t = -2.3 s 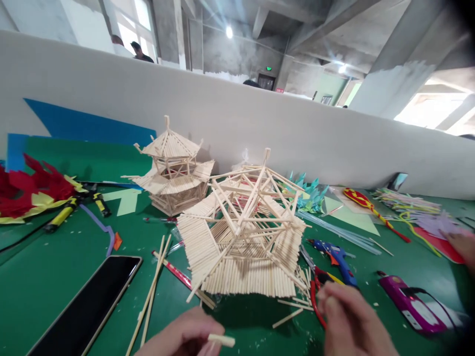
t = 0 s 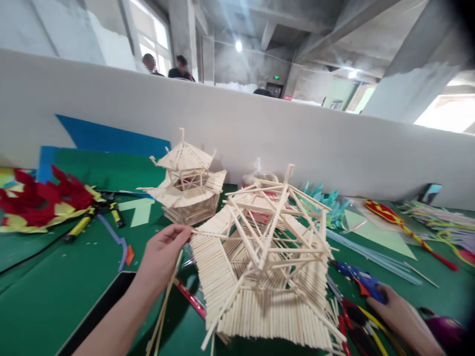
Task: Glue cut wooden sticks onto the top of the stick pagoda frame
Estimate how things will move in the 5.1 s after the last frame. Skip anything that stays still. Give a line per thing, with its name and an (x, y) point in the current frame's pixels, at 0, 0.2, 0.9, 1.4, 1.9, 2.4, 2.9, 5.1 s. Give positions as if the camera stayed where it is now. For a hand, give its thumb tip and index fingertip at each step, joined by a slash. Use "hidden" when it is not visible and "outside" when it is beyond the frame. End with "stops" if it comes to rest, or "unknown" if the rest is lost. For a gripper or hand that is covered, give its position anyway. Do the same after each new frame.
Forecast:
blue hot glue gun: hidden hidden (345, 300) (220, 262) (214, 264) (215, 259) (217, 257) hidden
short cut wooden stick: (192, 230) (189, 233) (178, 254) (178, 255) (180, 254) stops
left hand: (188, 227)/(191, 226) (187, 228)/(191, 227) (177, 252)/(178, 257) (174, 248)/(179, 249) (175, 248)/(182, 245) (173, 247)/(181, 244) (173, 246)/(180, 244) (178, 253)/(181, 253)

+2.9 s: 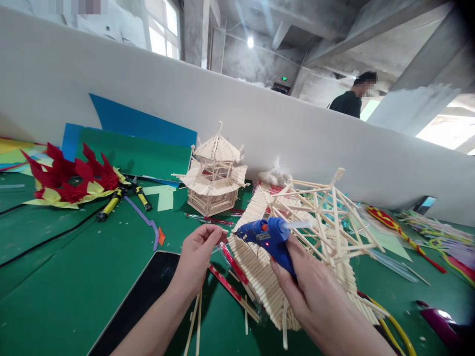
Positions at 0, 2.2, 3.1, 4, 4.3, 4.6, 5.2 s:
blue hot glue gun: (269, 236) hidden hidden (392, 288) stops
left hand: (220, 226)/(223, 225) (228, 232)/(228, 233) stops

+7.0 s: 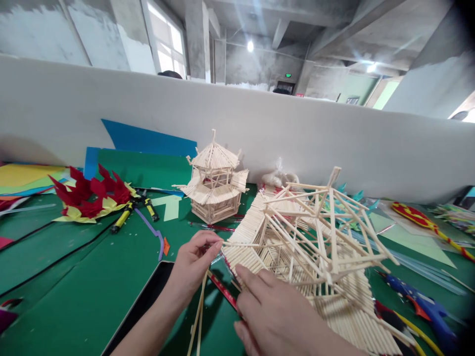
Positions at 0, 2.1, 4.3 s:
left hand: (221, 242)/(222, 244) (208, 263)/(212, 261) unknown
right hand: (238, 321)/(237, 305) outside (434, 315)/(434, 310)

